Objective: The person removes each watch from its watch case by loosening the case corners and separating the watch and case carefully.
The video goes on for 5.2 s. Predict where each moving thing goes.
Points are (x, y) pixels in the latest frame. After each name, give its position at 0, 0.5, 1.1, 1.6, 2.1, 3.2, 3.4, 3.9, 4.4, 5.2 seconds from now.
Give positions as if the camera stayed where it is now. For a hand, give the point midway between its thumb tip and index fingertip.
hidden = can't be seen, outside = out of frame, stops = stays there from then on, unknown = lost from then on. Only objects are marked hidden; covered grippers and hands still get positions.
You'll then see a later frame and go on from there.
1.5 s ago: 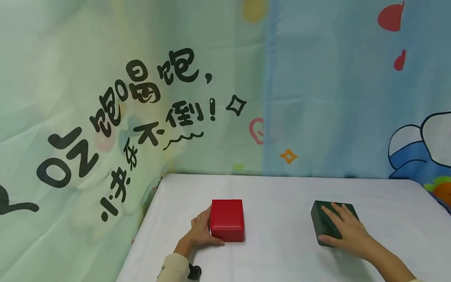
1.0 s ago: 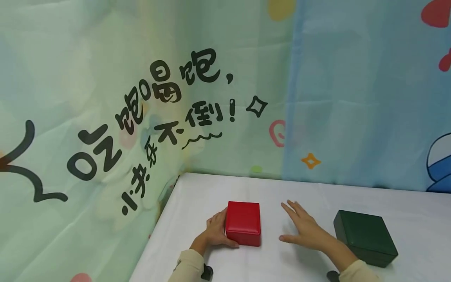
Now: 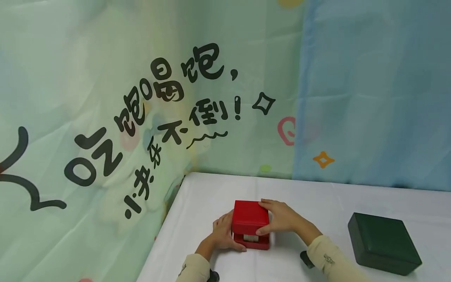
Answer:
red watch box: (252, 225) (251, 221) (252, 215) stops
gold watch with cream strap: (251, 237) (251, 237) (251, 237) (251, 237) (251, 237) (249, 230) (249, 232) (281, 239) (289, 260) (292, 275)
white watch cushion: (249, 237) (249, 237) (249, 237) (249, 237) (249, 237) (248, 226) (249, 226) (280, 232) (284, 251) (287, 267)
left hand: (257, 221) (255, 220) (254, 220) (254, 219) (255, 219) (255, 219) (255, 219) (255, 224) (283, 231) (293, 240)
right hand: (270, 211) (270, 188) (271, 184) (279, 184) (268, 215) (264, 218) (265, 217) (292, 220) (294, 232) (291, 244)

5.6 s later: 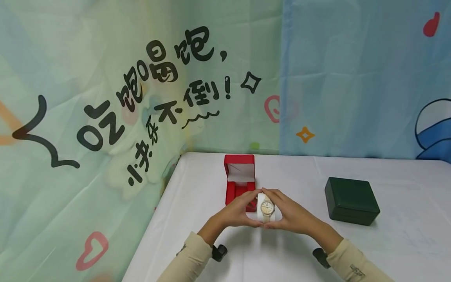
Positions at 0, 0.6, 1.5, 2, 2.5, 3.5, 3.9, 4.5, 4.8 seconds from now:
gold watch with cream strap: (268, 208) (271, 209) (270, 207) (271, 205) (270, 203) (266, 202) (267, 199) (274, 197) (275, 189)
white watch cushion: (266, 208) (269, 208) (267, 208) (266, 206) (265, 205) (260, 206) (259, 205) (254, 202) (248, 200)
left hand: (276, 202) (279, 204) (277, 204) (277, 203) (274, 202) (269, 201) (270, 200) (265, 197) (259, 196)
right hand: (274, 202) (276, 202) (275, 205) (277, 205) (276, 202) (273, 201) (274, 199) (280, 196) (282, 189)

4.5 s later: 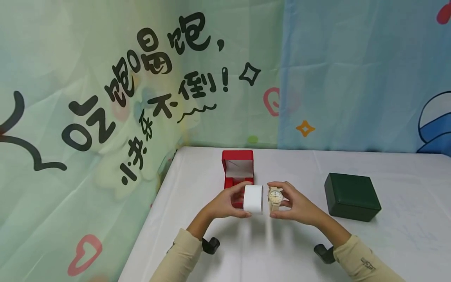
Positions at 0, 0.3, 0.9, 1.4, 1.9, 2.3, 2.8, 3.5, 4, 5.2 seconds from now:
gold watch with cream strap: (276, 197) (275, 188) (272, 193) (272, 196) (271, 196) (261, 197) stops
white watch cushion: (253, 199) (247, 197) (239, 197) (237, 198) (236, 199) (238, 200) (240, 198) (242, 195) (241, 189) (240, 193)
left hand: (265, 195) (258, 193) (250, 192) (247, 193) (247, 194) (248, 194) (251, 194) (251, 190) (249, 183) (250, 188)
right hand: (280, 194) (282, 186) (280, 187) (280, 188) (279, 186) (277, 184) (264, 181) (254, 190) (253, 184) (254, 188)

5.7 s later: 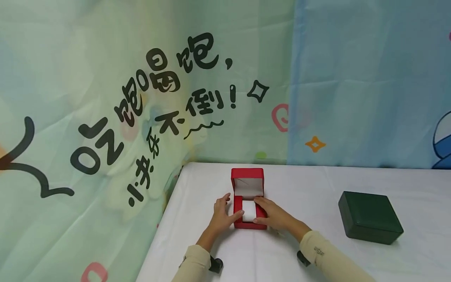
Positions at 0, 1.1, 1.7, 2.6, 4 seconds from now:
right hand: (267, 205) (275, 170) (271, 176) (271, 183) (272, 193)

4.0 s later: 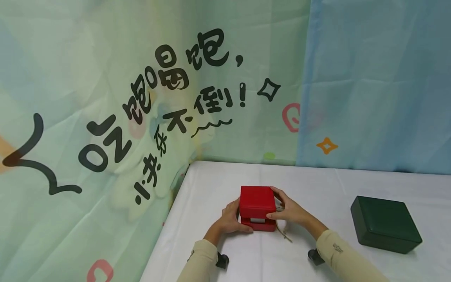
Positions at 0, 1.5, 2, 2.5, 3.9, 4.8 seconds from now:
left hand: (263, 206) (252, 206) (293, 207) (364, 219) (374, 224) (373, 224)
right hand: (280, 196) (300, 202) (336, 206) (404, 210) (401, 224) (399, 210)

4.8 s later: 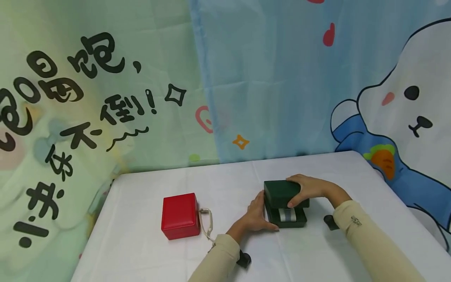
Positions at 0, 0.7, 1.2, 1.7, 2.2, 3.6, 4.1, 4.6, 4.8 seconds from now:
dark green watch box: (285, 204) (286, 197) (285, 196) (285, 196) (285, 195) (284, 195) stops
blue-gray digital watch: (288, 215) (288, 215) (288, 215) (288, 215) (286, 204) (287, 205) (259, 212) (241, 216) (237, 216)
white watch cushion: (286, 215) (286, 215) (286, 215) (286, 215) (285, 208) (284, 206) (259, 210) (245, 215) (243, 215)
left hand: (283, 202) (284, 203) (283, 203) (284, 204) (283, 203) (283, 205) (267, 204) (254, 208) (251, 209)
right hand: (297, 187) (298, 171) (309, 159) (306, 194) (297, 203) (298, 201) (273, 205) (255, 210) (250, 210)

